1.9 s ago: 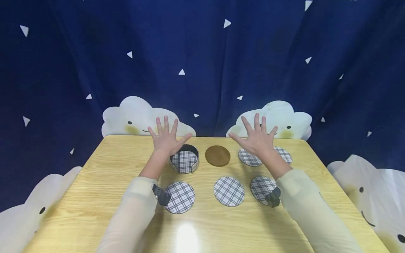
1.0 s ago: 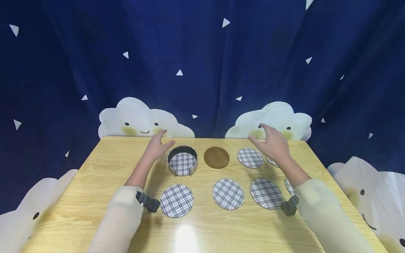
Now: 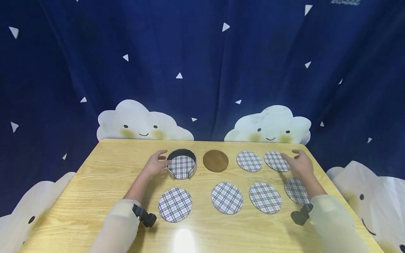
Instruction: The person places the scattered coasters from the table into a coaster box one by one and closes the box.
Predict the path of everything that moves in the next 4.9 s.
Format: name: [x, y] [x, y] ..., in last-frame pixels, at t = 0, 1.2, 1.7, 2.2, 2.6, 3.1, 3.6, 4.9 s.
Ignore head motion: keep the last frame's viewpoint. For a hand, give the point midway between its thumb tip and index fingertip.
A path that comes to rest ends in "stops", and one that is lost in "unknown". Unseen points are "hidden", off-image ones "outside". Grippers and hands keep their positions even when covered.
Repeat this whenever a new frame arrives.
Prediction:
round plaid coaster: [277, 162] [277, 160] [276, 160] [276, 159] [276, 159] [275, 156] [275, 156] [271, 154]
right hand: [290, 151] [290, 164] [286, 169] [286, 168] [284, 167] [288, 161] [289, 160] [282, 154]

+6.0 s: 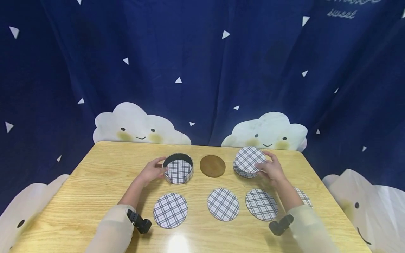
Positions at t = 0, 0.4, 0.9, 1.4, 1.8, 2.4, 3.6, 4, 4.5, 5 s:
round plaid coaster: [251, 160] [243, 159] [234, 159] [225, 159] [214, 160] [201, 162] [185, 162] [182, 163] [178, 164] [177, 165]
right hand: [262, 158] [254, 157] [245, 157] [236, 157] [225, 157] [211, 158] [195, 158] [192, 159] [189, 160] [187, 160]

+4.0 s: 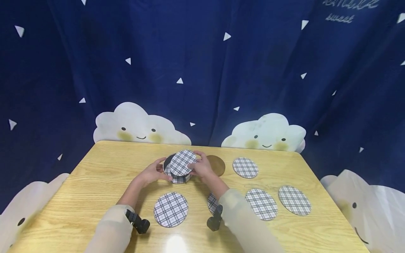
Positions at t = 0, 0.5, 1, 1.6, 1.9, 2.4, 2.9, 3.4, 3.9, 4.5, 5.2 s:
round plaid coaster: [183, 162] [179, 164] [177, 165] [177, 165] [177, 165] [177, 166] [178, 167] [178, 167] [177, 170] stops
right hand: [193, 158] [189, 160] [187, 160] [188, 158] [188, 159] [189, 161] [190, 162] [190, 163] [190, 164] [206, 160] [236, 158]

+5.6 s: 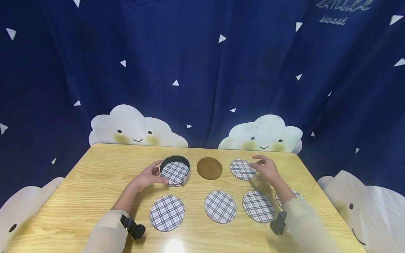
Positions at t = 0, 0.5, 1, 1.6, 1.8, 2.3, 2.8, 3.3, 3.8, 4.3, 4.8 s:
right hand: [254, 160] [276, 170] [292, 180] [293, 189] [293, 190] [292, 192] [292, 192] [291, 193] [291, 194] [293, 196] [296, 192]

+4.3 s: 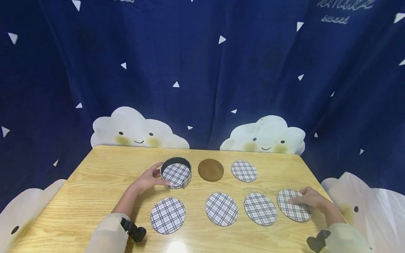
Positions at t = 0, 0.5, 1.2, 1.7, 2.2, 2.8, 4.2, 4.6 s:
round plaid coaster: [294, 205] [296, 204] [297, 198] [295, 194] [288, 190] [279, 185] [251, 176] [246, 173]
right hand: [296, 199] [299, 194] [296, 186] [296, 183] [289, 179] [281, 174] [254, 164] [249, 163]

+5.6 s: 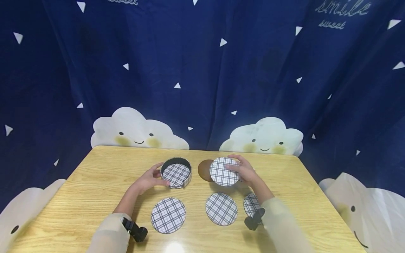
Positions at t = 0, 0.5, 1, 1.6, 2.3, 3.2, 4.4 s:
round plaid coaster: [225, 171] [214, 171] [206, 171] [194, 169] [183, 167] [177, 170] [174, 170]
right hand: [228, 160] [219, 161] [212, 160] [202, 159] [194, 157] [188, 159] [185, 162]

